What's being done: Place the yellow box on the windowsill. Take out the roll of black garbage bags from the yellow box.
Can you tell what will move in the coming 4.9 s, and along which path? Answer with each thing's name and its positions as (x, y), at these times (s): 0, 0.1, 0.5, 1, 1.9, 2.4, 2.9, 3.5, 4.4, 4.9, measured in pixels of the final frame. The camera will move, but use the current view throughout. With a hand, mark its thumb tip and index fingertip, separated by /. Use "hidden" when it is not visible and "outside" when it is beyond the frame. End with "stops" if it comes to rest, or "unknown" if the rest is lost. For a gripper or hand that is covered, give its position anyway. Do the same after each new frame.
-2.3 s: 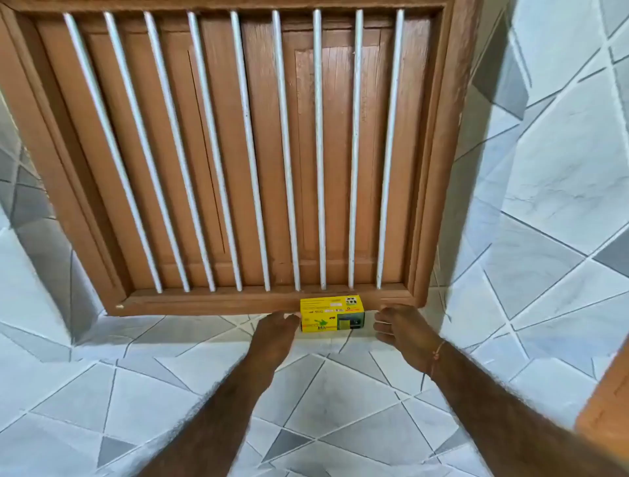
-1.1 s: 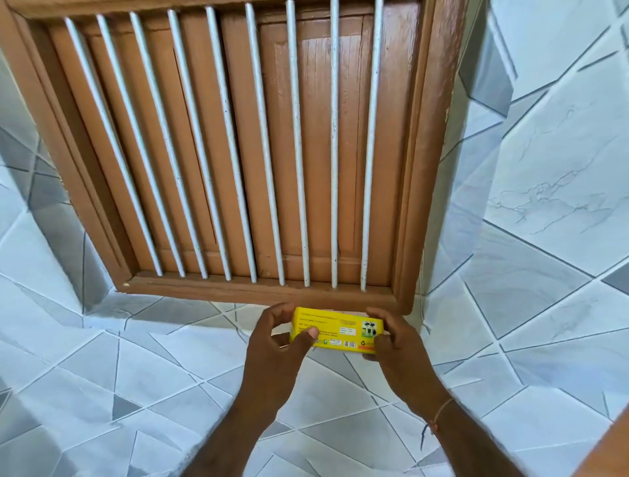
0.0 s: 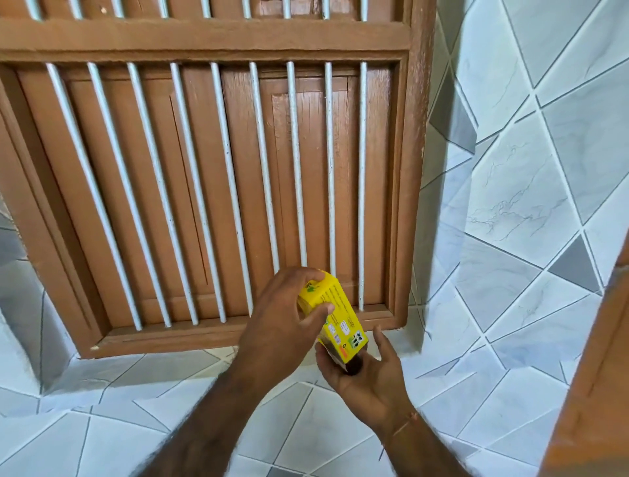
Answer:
yellow box: (333, 316) (331, 300) (271, 339) (298, 324) stops
roll of black garbage bags: (353, 365) (354, 359) (382, 346) (364, 356) (343, 359) (361, 381) (366, 365) (379, 356) (376, 348) (366, 347)
black garbage bag: hidden hidden hidden hidden hidden (318, 353) (273, 370) (272, 360) (308, 380) (313, 399)
left hand: (331, 304)/(327, 276) (326, 288)/(321, 262) (253, 331)/(244, 345) (309, 324)/(300, 317) (339, 348)/(337, 342) (291, 310)/(298, 315) (218, 326)/(216, 300) (267, 316)/(260, 331) (297, 332)/(292, 342) (312, 353)/(310, 352)
right hand: (369, 328)/(333, 330) (361, 333)/(338, 333) (395, 339)/(391, 341) (375, 345)/(379, 337) (354, 345)/(327, 342) (342, 355)/(335, 357) (341, 358)/(338, 335) (350, 355)/(351, 338) (356, 353)/(349, 337) (340, 349)/(335, 323)

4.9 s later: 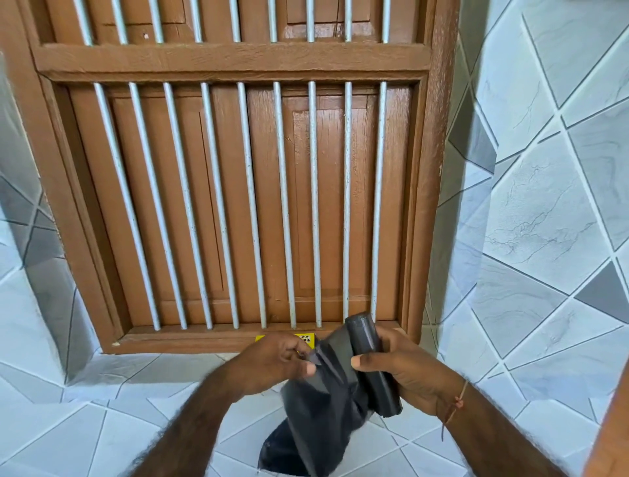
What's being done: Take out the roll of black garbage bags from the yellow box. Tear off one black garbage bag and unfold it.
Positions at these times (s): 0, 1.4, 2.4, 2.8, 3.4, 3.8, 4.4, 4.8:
yellow box: (301, 339) (301, 339) (301, 339) (301, 339) (287, 337) (306, 322) (291, 321) (302, 325)
roll of black garbage bags: (372, 364) (382, 332) (389, 351) (348, 350) (366, 343) (346, 329) (347, 335) (341, 324)
black garbage bag: (316, 413) (330, 413) (307, 448) (314, 434) (290, 405) (277, 390) (259, 400) (286, 410)
left hand: (318, 365)/(317, 365) (343, 328)/(341, 340) (350, 390)/(334, 361) (334, 370)/(332, 363) (298, 358)/(301, 325) (303, 352)/(298, 323) (299, 351)/(292, 317) (325, 360)/(312, 324)
right hand: (346, 364)/(343, 337) (350, 318)/(367, 318) (386, 299)/(386, 319) (358, 330)/(356, 323) (366, 339)/(374, 337) (352, 336)/(353, 324) (351, 343)/(351, 329) (333, 327)/(335, 316)

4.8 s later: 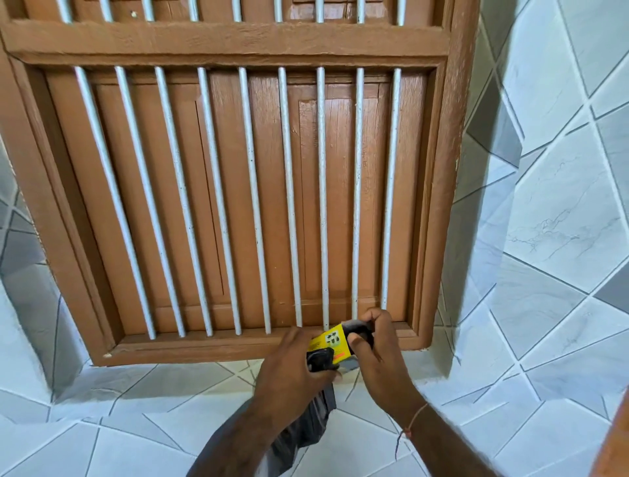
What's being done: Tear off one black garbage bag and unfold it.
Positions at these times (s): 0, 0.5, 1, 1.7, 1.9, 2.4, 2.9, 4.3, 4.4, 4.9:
yellow box: (331, 343) (332, 347) (338, 344) (339, 348) (349, 358) (355, 360) stops
roll of black garbage bags: (359, 332) (350, 345) hidden hidden hidden hidden hidden hidden hidden hidden
black garbage bag: (303, 428) (300, 431) (299, 430) (296, 426) (274, 417) (266, 399) (319, 381) hidden hidden hidden
left hand: (342, 372)/(326, 332) (343, 375)/(326, 328) (346, 369)/(328, 324) (342, 363)/(329, 320) (307, 336)/(295, 321) (269, 313)/(273, 326) (293, 243)/(298, 251) unknown
right hand: (351, 336)/(352, 323) (357, 341)/(363, 325) (352, 340)/(353, 336) (353, 346)/(355, 347) (375, 345)/(375, 350) (318, 343)/(320, 338) (310, 463)/(313, 466) outside unknown

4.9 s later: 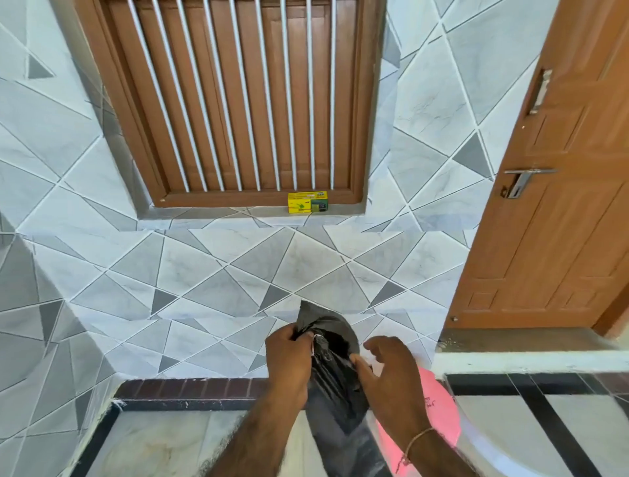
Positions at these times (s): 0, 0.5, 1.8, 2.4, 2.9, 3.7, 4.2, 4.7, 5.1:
black garbage bag: (334, 388) (449, 400) (418, 350) (405, 353) (398, 363) (403, 358) (414, 343) (411, 355) (419, 359)
left hand: (312, 334)/(319, 333) (429, 357)/(419, 332) (357, 303)/(360, 301) (379, 291)/(377, 269) (311, 310)/(314, 301) (308, 333)/(305, 325) (338, 364)/(343, 347) (329, 360)/(325, 350) (342, 348)/(337, 336)
right hand: (352, 359)/(362, 350) (434, 352)/(434, 355) (454, 306)/(471, 317) (419, 310)/(427, 289) (439, 299)/(422, 287) (493, 336)/(475, 312) (503, 330)/(490, 312) (498, 355)/(494, 343) (491, 367)/(508, 350)

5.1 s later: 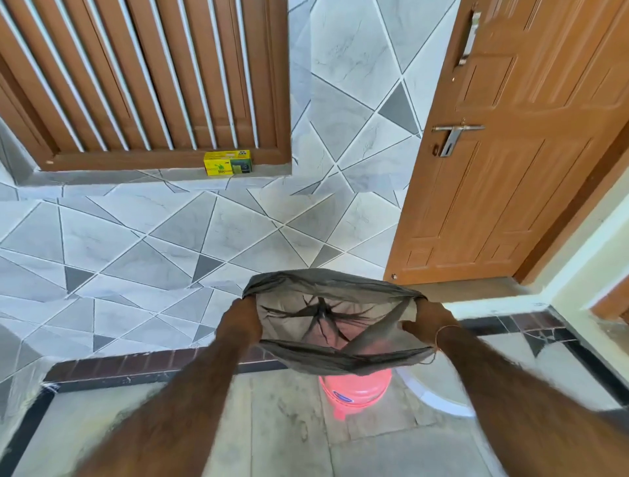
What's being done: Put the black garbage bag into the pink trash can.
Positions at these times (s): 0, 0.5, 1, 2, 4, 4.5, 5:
black garbage bag: (332, 323) (356, 349) (342, 341) (323, 301) hidden (345, 355) (358, 356)
left hand: (253, 319)/(251, 306) (273, 342)/(271, 330) (267, 337)/(261, 318) (255, 305)/(256, 295) unknown
right hand: (400, 325)/(418, 307) (435, 349)/(431, 326) (405, 317)/(410, 301) (378, 319)/(386, 303) unknown

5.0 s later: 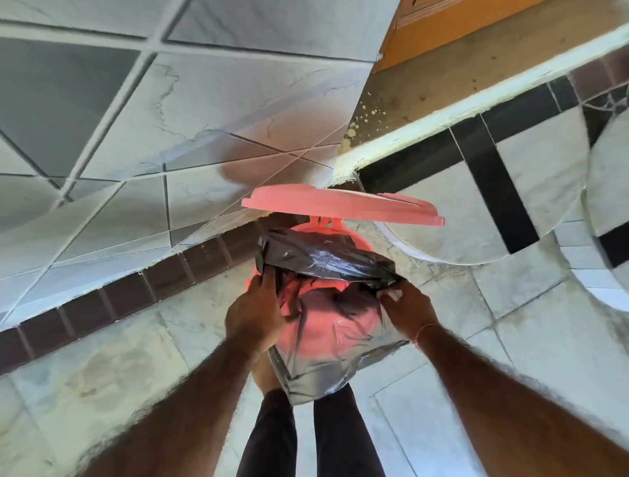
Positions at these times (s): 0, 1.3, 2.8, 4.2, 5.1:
black garbage bag: (326, 310) (319, 291) (328, 267) (314, 288) (307, 289)
left hand: (287, 304)/(275, 261) (248, 300)/(247, 262) (264, 257)/(263, 224) (257, 316)/(248, 276) (241, 297)/(249, 272)
right hand: (379, 294)/(388, 287) (386, 277)/(389, 263) (404, 270)/(408, 242) (307, 372)/(316, 360) (340, 250)/(340, 223)

